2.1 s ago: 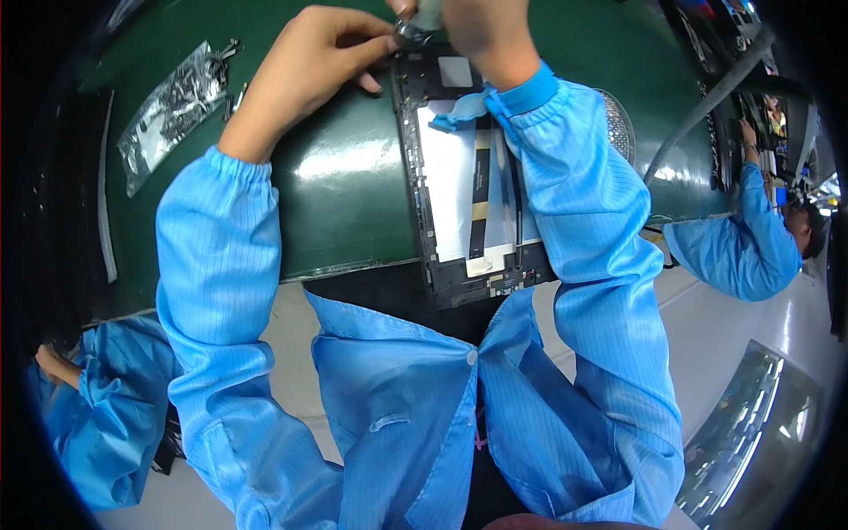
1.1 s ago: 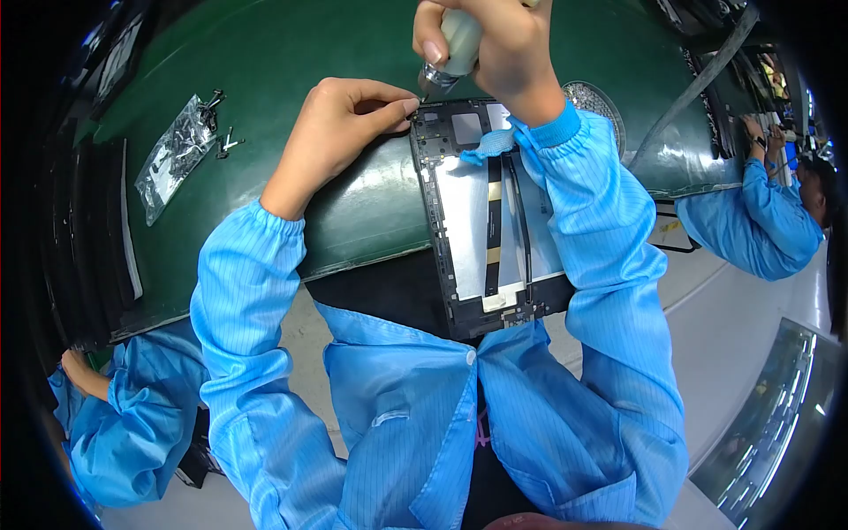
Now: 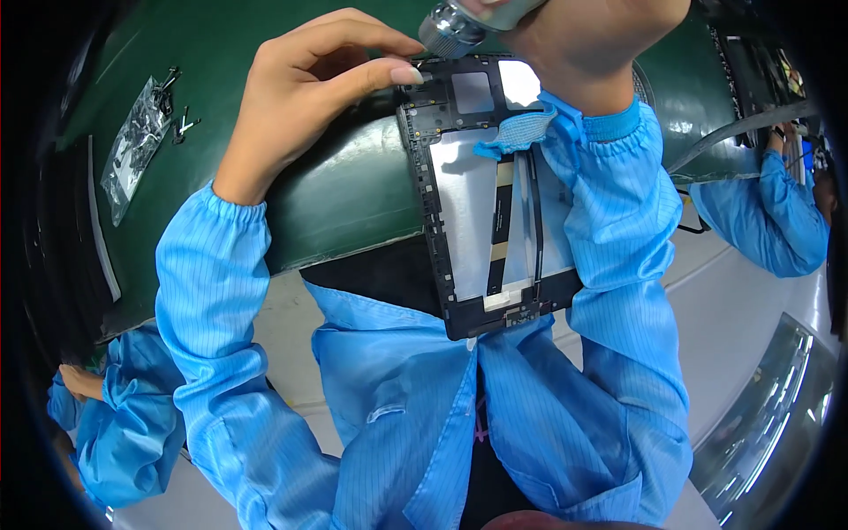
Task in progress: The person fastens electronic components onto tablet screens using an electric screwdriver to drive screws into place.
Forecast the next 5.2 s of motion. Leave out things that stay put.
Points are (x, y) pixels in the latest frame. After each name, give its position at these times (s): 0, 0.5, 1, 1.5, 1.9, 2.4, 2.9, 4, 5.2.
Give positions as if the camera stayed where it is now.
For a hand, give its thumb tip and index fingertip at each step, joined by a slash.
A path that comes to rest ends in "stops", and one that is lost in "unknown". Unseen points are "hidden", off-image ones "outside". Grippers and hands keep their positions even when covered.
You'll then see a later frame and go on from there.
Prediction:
pale green electric screwdriver: (480, 13) (484, 15) (497, 11) (527, 13) (531, 12) (520, 6) (423, 7) (418, 34) outside
tablet screen with black frame: (493, 196) (490, 200) (481, 205) (474, 210) (477, 210) (479, 204) (496, 199) (510, 200) (501, 199)
left hand: (388, 72)/(397, 55) (401, 84)/(407, 71) (388, 83)/(401, 70) (383, 85)/(393, 72) (385, 83)/(398, 70) (388, 80)/(398, 66) (379, 53)/(381, 47) (383, 62)/(383, 52) (425, 66)/(424, 24)

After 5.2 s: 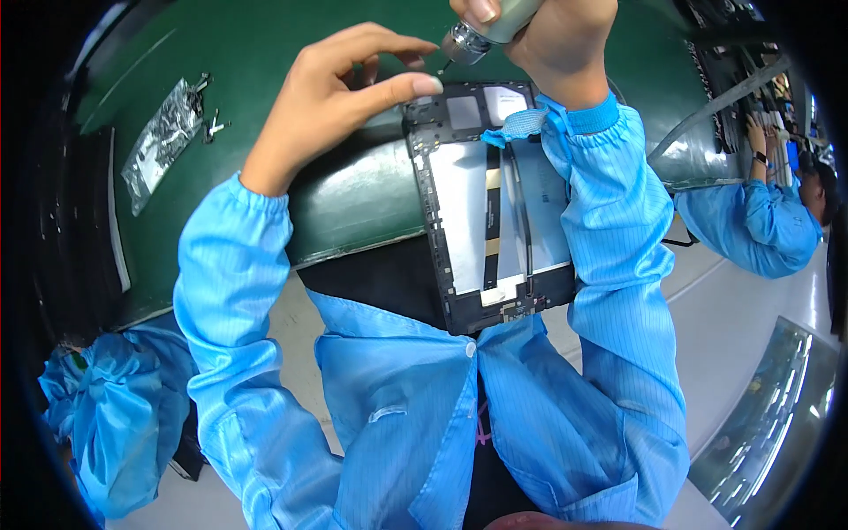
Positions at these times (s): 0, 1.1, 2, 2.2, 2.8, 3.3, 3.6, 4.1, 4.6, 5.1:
pale green electric screwdriver: (501, 19) (721, 66) (707, 67) (743, 100) (673, 94) (625, 99) (623, 100) (631, 100) (640, 98) (464, 40)
tablet screen with black frame: (494, 205) (482, 223) (482, 223) (482, 223) (470, 203) (467, 202) (466, 203) (463, 204) (469, 204) (496, 210)
tablet screen with black frame: hidden outside (678, 42) (690, 103) (667, 95) stops
left hand: (430, 87)/(429, 52) outside (640, 6)/outside (651, 62)/(633, 47) (392, 77)/(398, 70) (391, 94)/(393, 83) (388, 93)/(391, 83) (385, 86)/(385, 81) (379, 81)/(382, 79) (400, 86)/(399, 78)
right hand: outside (675, 57)/(670, 39) (675, 88)/(665, 59) (714, 103)/(701, 86) (647, 67)/(634, 27) (609, 53)/(602, 16) (615, 54)/(607, 20) (628, 64)/(632, 43) (626, 58)/(614, 12) outside

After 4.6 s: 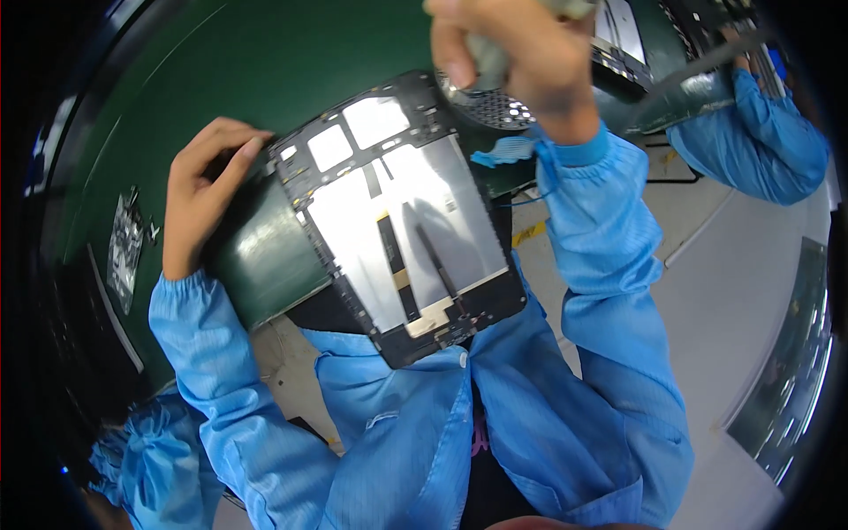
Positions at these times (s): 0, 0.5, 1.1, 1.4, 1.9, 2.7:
pale green electric screwdriver: (501, 46) (239, 115) (240, 125) outside (567, 7) (571, 24)
tablet screen with black frame: (398, 223) (420, 225) (418, 225) (418, 223) (416, 231) (416, 231)
round perforated screw tray: (490, 87) (490, 87) (490, 87) (490, 87) (505, 75) (494, 78)
left hand: (256, 145)/(262, 139) (273, 141)/(277, 130) (275, 140)/(274, 130) (276, 144)/(279, 134) (491, 100)/(465, 35) (302, 39)/(302, 28)
right hand: (446, 4)/outside (181, 77)/(159, 71) (186, 81)/(165, 76) outside outside outside

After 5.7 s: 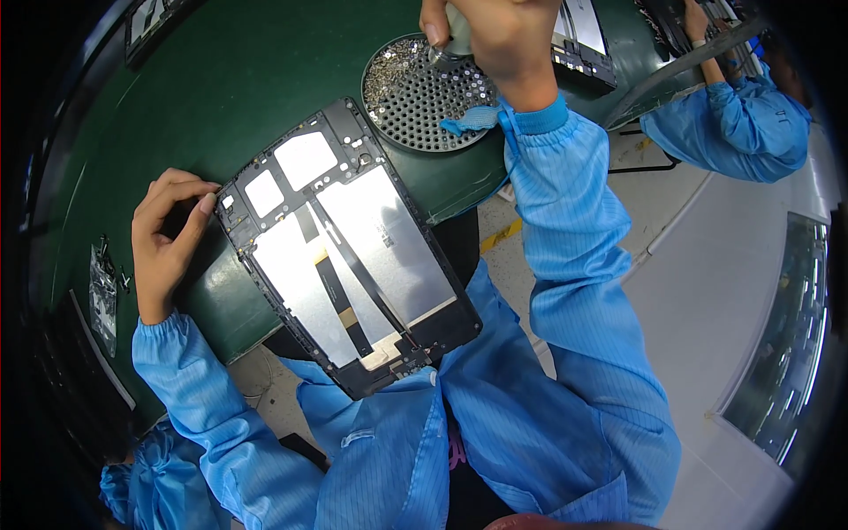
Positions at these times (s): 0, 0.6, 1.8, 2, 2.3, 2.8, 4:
pale green electric screwdriver: (458, 29) (327, 20) (170, 203) (167, 213) (161, 214) outside outside
tablet screen with black frame: (347, 252) (319, 279) (271, 321) (275, 317) (273, 330) (283, 320) (102, 64)
left hand: (207, 203)/(208, 188) (212, 195)/(212, 189) (219, 191)/(220, 179) (223, 181)/(221, 178) (176, 183)/(176, 169) (320, 337)/(315, 306) (100, 94)/(103, 102)
right hand: outside outside (120, 179)/(111, 179) (121, 184)/(116, 194) (123, 194)/(115, 206) (136, 88)/(124, 88) outside

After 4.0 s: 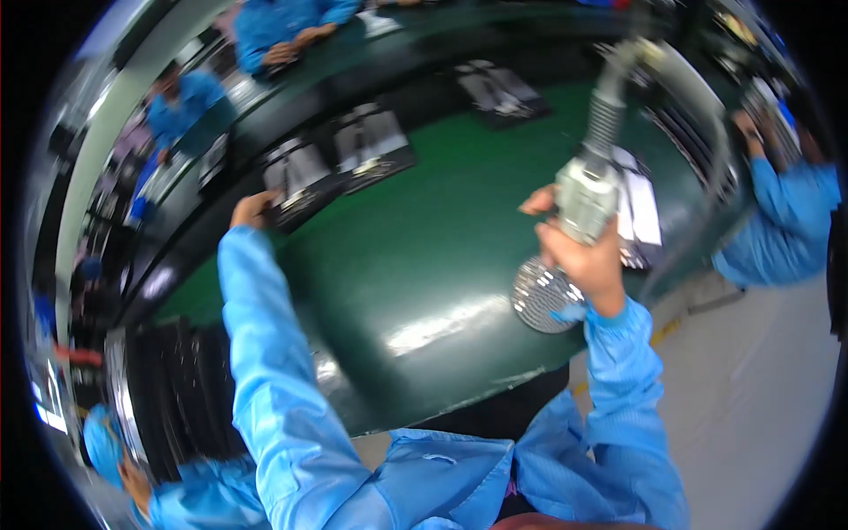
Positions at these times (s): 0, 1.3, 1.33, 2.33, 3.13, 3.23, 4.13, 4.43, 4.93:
pale green electric screwdriver: (586, 199) (578, 219) (577, 221) (607, 260) (614, 259) (598, 254) (534, 256) (533, 257) (542, 247)
tablet screen with black frame: (299, 183) (431, 355) (431, 355) (436, 342) stops
round perforated screw tray: (550, 293) (550, 293) (550, 293) (550, 293) (536, 294) (523, 292) (505, 295) stops
small electronic component with flex cable: hidden (304, 344) (305, 344) (361, 260) hidden hidden (352, 261) (350, 258) (366, 262)
left hand: (278, 190)/(278, 197) (306, 354)/(293, 356) (307, 351)/(295, 354) (354, 271)/(355, 257) (502, 342)/(525, 326) (491, 341)/(513, 324) (348, 272)/(344, 257) (348, 272)/(343, 257) (357, 276)/(354, 264)
right hand: (542, 230)/(536, 202) (537, 246)/(523, 226) (536, 246)/(522, 227) (571, 260)/(563, 231) (575, 268)/(565, 243) (558, 267)/(550, 242) (517, 235)/(507, 211) (515, 235)/(507, 212) (516, 239)/(505, 223)

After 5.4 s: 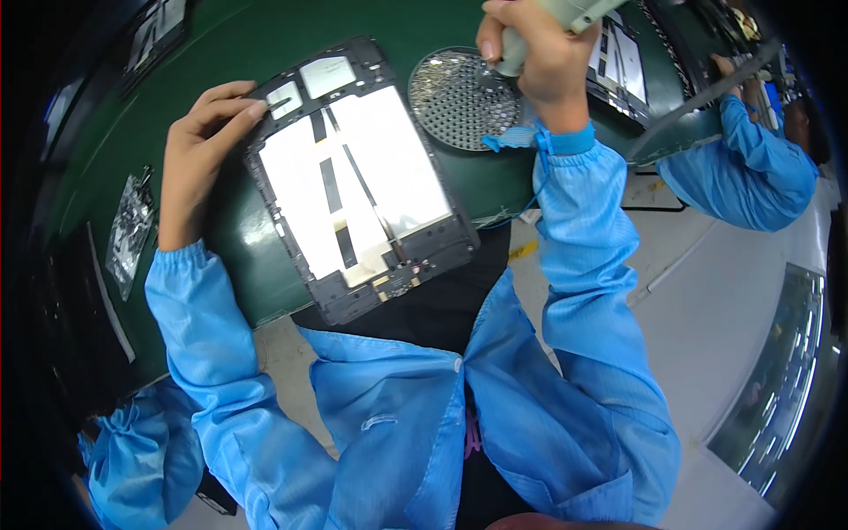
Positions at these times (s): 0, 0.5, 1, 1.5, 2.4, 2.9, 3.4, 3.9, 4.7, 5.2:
pale green electric screwdriver: (556, 19) outside (664, 1) (648, 11) outside (637, 31) outside (605, 20) (542, 44) (574, 28)
tablet screen with black frame: (156, 36) (156, 36) (156, 36) (147, 50) (111, 72) stops
tablet screen with black frame: hidden hidden outside outside outside (621, 43) (637, 77) stops
round perforated screw tray: (465, 99) (482, 107) (476, 100) stops
small electronic component with flex cable: (276, 103) (279, 99) (279, 99) (279, 99) (279, 99) (279, 99) (279, 99) (247, 96) (222, 92) (221, 102)
left hand: (253, 113)/(258, 105) (528, 80)/(517, 69) (187, 13)/outside (139, 62)/(121, 96) outside (589, 11)/outside (214, 118)/(216, 103) (230, 108)/(228, 98) (199, 108)/(204, 101) (208, 112)/(211, 106)
right hand: (496, 8)/outside outside (594, 9)/outside (566, 8)/outside outside (579, 53)/(573, 13) (555, 3)/outside (543, 16)/(534, 7) (512, 17)/outside (511, 22)/outside

